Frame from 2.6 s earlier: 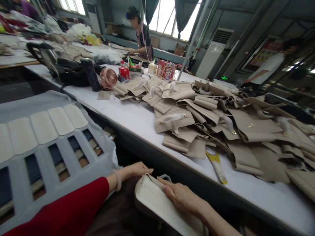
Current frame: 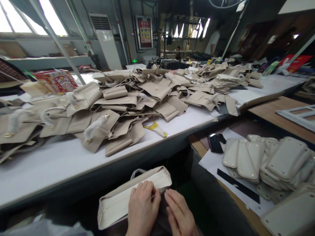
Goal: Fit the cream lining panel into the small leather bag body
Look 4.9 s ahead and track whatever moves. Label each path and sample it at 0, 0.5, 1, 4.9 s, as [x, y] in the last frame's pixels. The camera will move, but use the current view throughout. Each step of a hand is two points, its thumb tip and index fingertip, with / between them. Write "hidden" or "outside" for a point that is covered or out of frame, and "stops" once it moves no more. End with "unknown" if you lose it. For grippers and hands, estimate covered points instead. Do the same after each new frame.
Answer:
small beige leather bag body with cream lining: [134, 198] [133, 198] [133, 198] [148, 186]
left hand: [156, 190]/[155, 198] [148, 196]/[150, 200] [135, 205]/[136, 211] [177, 167]/[175, 184]
right hand: [172, 207]/[167, 193] [162, 209]/[157, 193] [147, 220]/[142, 203] [171, 144]/[171, 151]

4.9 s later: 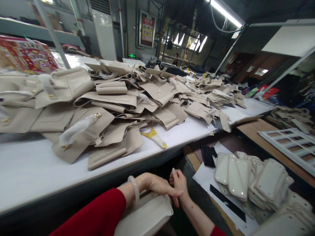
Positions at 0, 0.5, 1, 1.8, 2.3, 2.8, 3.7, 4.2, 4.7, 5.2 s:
small beige leather bag body with cream lining: [145, 216] [141, 224] [143, 221] [142, 218] [142, 217] [141, 217] [143, 220] [146, 218] [145, 221] [141, 223]
yellow scraper with curved blade: [154, 137] [159, 138] [182, 233] [175, 227] [170, 225] [159, 235] [178, 196] [162, 180] [167, 183] [172, 187]
left hand: [184, 193]/[178, 211] [168, 217]/[178, 207] [171, 218]/[179, 204] [171, 214]/[177, 195] [170, 213]/[177, 190] [171, 184]/[172, 181] [163, 191]/[165, 194] unknown
right hand: [172, 159]/[171, 166] [164, 146]/[162, 143] [184, 226]/outside [174, 221]/[175, 231] [168, 218]/[169, 231] [167, 227]/outside [173, 196]/[166, 195] [170, 193]/[159, 195] unknown

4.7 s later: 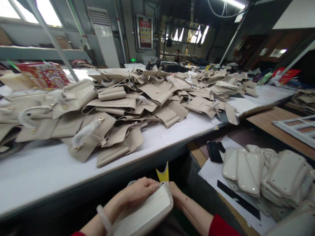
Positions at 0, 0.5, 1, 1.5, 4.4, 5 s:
small beige leather bag body with cream lining: [145, 211] [143, 213] [146, 208] [144, 211] hidden [120, 227]
yellow scraper with curved blade: [167, 178] [173, 182] [171, 181] [172, 185] [96, 216] [103, 216]
left hand: [161, 185]/[158, 199] [160, 185]/[160, 183] [160, 184]/[166, 177] [161, 183]/[165, 183] unknown

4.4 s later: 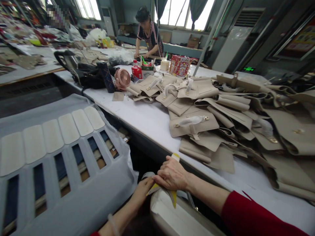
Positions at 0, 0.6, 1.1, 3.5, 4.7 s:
small beige leather bag body with cream lining: hidden [186, 227] [184, 225] [188, 226] [195, 234]
yellow scraper with curved blade: [170, 187] [174, 194] [192, 206] hidden [170, 235]
right hand: [153, 178]/[164, 180] [157, 180]/[167, 187] [181, 181]/[186, 197] unknown

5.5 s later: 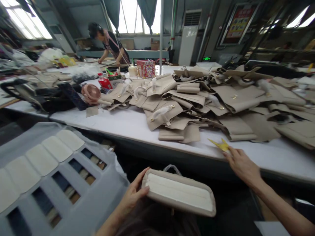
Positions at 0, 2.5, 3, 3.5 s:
small beige leather bag body with cream lining: [178, 193] [173, 186] stops
beige leather base panel with metal studs: hidden outside [262, 196] [178, 198]
right hand: [224, 152]/[224, 149] outside outside/[296, 226] [217, 203]/[214, 212]

